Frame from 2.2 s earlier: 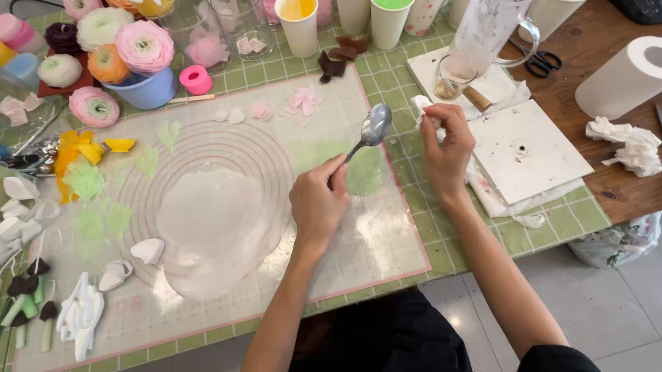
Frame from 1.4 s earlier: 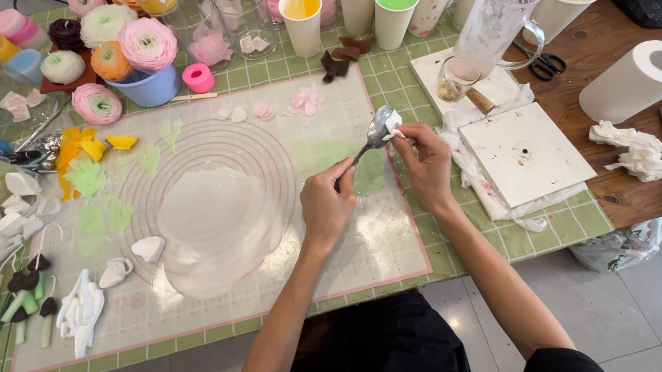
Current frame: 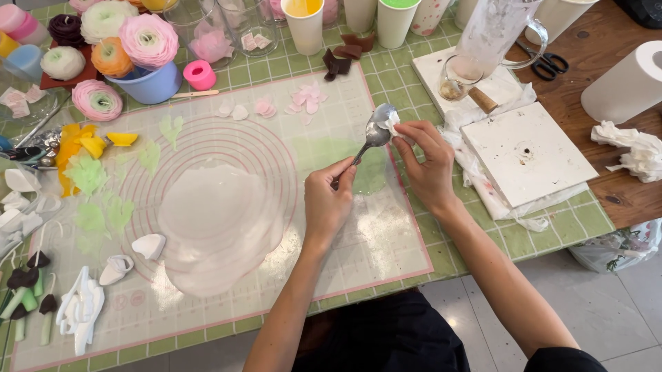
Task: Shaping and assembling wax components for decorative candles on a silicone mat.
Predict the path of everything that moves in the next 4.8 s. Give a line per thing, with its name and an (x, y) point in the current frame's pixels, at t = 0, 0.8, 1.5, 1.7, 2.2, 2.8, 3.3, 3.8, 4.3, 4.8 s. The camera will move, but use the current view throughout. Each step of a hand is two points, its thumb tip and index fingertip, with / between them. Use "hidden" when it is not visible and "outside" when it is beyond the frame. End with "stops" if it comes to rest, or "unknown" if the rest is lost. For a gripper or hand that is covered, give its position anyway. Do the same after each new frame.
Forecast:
metal spoon: (375, 133) (375, 130) (374, 129) (374, 129) (378, 126) (385, 133) (384, 132) (376, 123) (401, 137) (400, 139)
small white tissue wad: (390, 124) (393, 125) (390, 130) (390, 134) (442, 110) (410, 124) (402, 135) (399, 154) (430, 96) (423, 106)
left hand: (353, 168)/(358, 157) (355, 166)/(359, 154) (358, 165)/(364, 154) (358, 165)/(364, 155) (354, 163)/(356, 153) (361, 169)/(363, 157) (362, 170)/(363, 157) (352, 161)/(352, 148) (361, 178)/(372, 156) (358, 182)/(371, 158)
right hand: (395, 139)/(396, 126) (399, 138)/(396, 126) (396, 140)/(392, 131) (395, 143)/(391, 134) (449, 120)/(440, 110) (414, 129)/(413, 119) (404, 140)/(400, 129) (404, 158)/(400, 147) (437, 102)/(431, 94) (428, 114)/(419, 109)

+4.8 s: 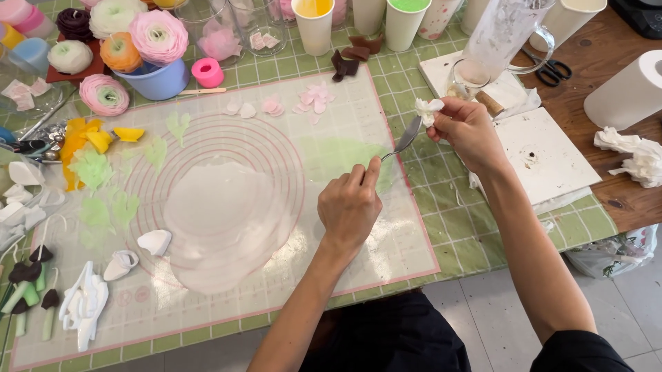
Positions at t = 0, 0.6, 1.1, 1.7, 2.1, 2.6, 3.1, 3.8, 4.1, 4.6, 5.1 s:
metal spoon: (404, 141) (393, 143) (400, 138) (391, 138) (395, 137) (394, 144) (391, 146) (403, 135) (409, 150) (402, 136) (396, 137)
small white tissue wad: (427, 110) (409, 143) (451, 101) (407, 123) (431, 103) (406, 117) (398, 126) (399, 148) (449, 119) (398, 149) (395, 146)
left hand: (362, 183)/(375, 159) (357, 188)/(368, 160) (365, 171)/(370, 157) (358, 178)/(365, 155) (361, 177)/(368, 156) (359, 187)/(368, 160) (357, 184)/(365, 162) (363, 185)/(372, 163) (375, 180)/(377, 168) (365, 182)/(372, 165) (360, 182)/(367, 164)
right hand: (432, 117)/(423, 112) (412, 142)/(403, 139) (446, 118)/(440, 112) (411, 128)/(405, 121) (431, 112)/(427, 106) (410, 122)/(409, 112) (407, 129)/(402, 119) (404, 154)/(400, 145) (449, 126)/(453, 114) (408, 157)/(407, 152) (401, 152)/(406, 147)

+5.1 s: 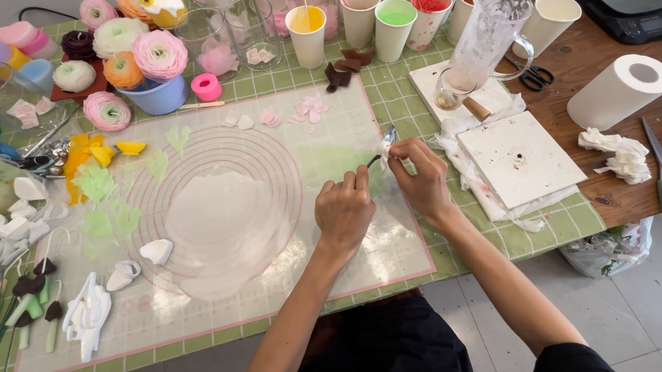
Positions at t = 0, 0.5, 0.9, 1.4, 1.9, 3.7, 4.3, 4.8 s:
metal spoon: (387, 143) (382, 155) (386, 160) (391, 161) (399, 160) (499, 187) (484, 188) (484, 188)
small white tissue wad: (386, 151) (384, 146) (391, 139) (394, 134) (407, 136) hidden hidden hidden
left hand: (353, 187)/(360, 170) (352, 190)/(361, 170) (357, 193)/(366, 174) (357, 196)/(367, 175) (363, 192)/(374, 174) (465, 224)/(469, 208) (114, 322)/(111, 313) (441, 193)/(443, 186)
right hand: (391, 157)/(396, 152) (390, 153)/(395, 146) (395, 150)/(398, 142) (401, 142)/(402, 135) (411, 146)/(412, 139) (524, 133)/(527, 120) unknown

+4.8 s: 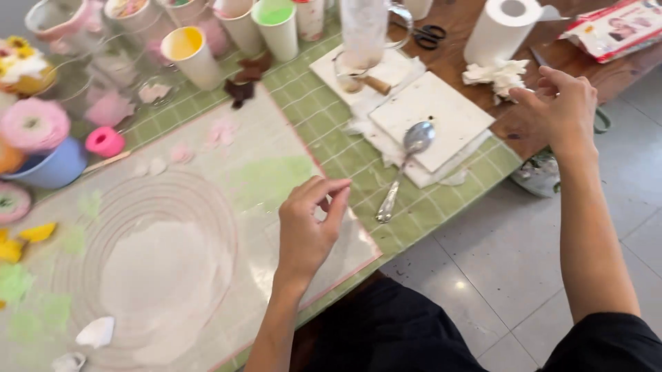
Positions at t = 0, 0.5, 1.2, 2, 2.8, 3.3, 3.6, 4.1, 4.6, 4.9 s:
small white tissue wad: hidden hidden (511, 74) (502, 62) (502, 62) (502, 62) hidden hidden hidden hidden
left hand: (346, 193)/(347, 184) (366, 177)/(366, 169) (359, 181)/(360, 173) (347, 184)/(348, 177) (324, 189)/(325, 183) (232, 217)/(234, 209) (168, 283)/(169, 272) outside outside (102, 360)/(80, 342)
right hand: (511, 95)/(538, 77) (510, 70)/(518, 77) (512, 75)/(515, 68) (523, 81)/(528, 66) (511, 60)/(522, 64) (401, 126)/(379, 107) (299, 199)/(277, 201) (253, 263)/(257, 263) (271, 264)/(269, 271) (275, 252)/(274, 259)

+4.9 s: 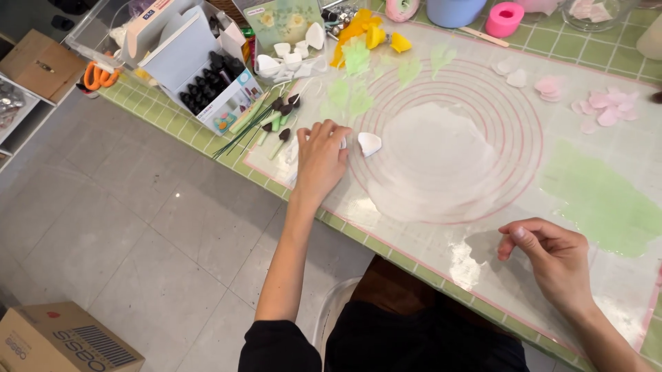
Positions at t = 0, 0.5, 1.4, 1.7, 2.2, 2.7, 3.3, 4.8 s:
white petal-shaped outline cutter: (347, 136) (347, 136) (347, 136) (358, 155) (342, 157) (344, 151) stops
white petal-shaped mold: (369, 144) (370, 137) (305, 117) stops
left hand: (345, 153)/(351, 131) (369, 150)/(371, 127) (309, 122)/(299, 103) (358, 164)/(359, 147) (340, 165)/(343, 148) (251, 145)/(251, 136) (606, 175)/(620, 169) (601, 191)/(597, 187)
right hand: (515, 231)/(502, 232) (512, 236)/(498, 239) (515, 231)/(504, 225) (522, 233)/(511, 226) (527, 228)/(515, 217) (505, 233)/(501, 226) outside outside

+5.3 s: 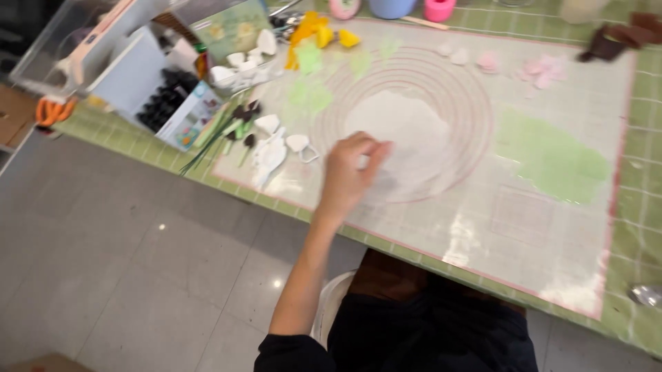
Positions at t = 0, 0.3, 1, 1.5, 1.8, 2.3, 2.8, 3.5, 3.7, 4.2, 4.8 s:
white petal-shaped outline cutter: (308, 154) (308, 154) (304, 152) (416, 183) (411, 199) (291, 140) (289, 142) (428, 179) (367, 140) (340, 199) (329, 203)
white petal-shaped mold: (297, 143) (297, 143) (297, 143) (297, 143) (297, 143) hidden hidden (445, 196) (459, 210) (443, 241) (448, 236)
left hand: (389, 151)/(381, 152) (257, 151)/(251, 142) (309, 168)/(302, 144) (419, 197)/(416, 158) (408, 204)/(406, 175) (291, 149)/(289, 130) (293, 150)/(291, 131) (440, 192)/(436, 166) (368, 144)/(379, 123) (347, 200)/(341, 177) (335, 208)/(329, 188)

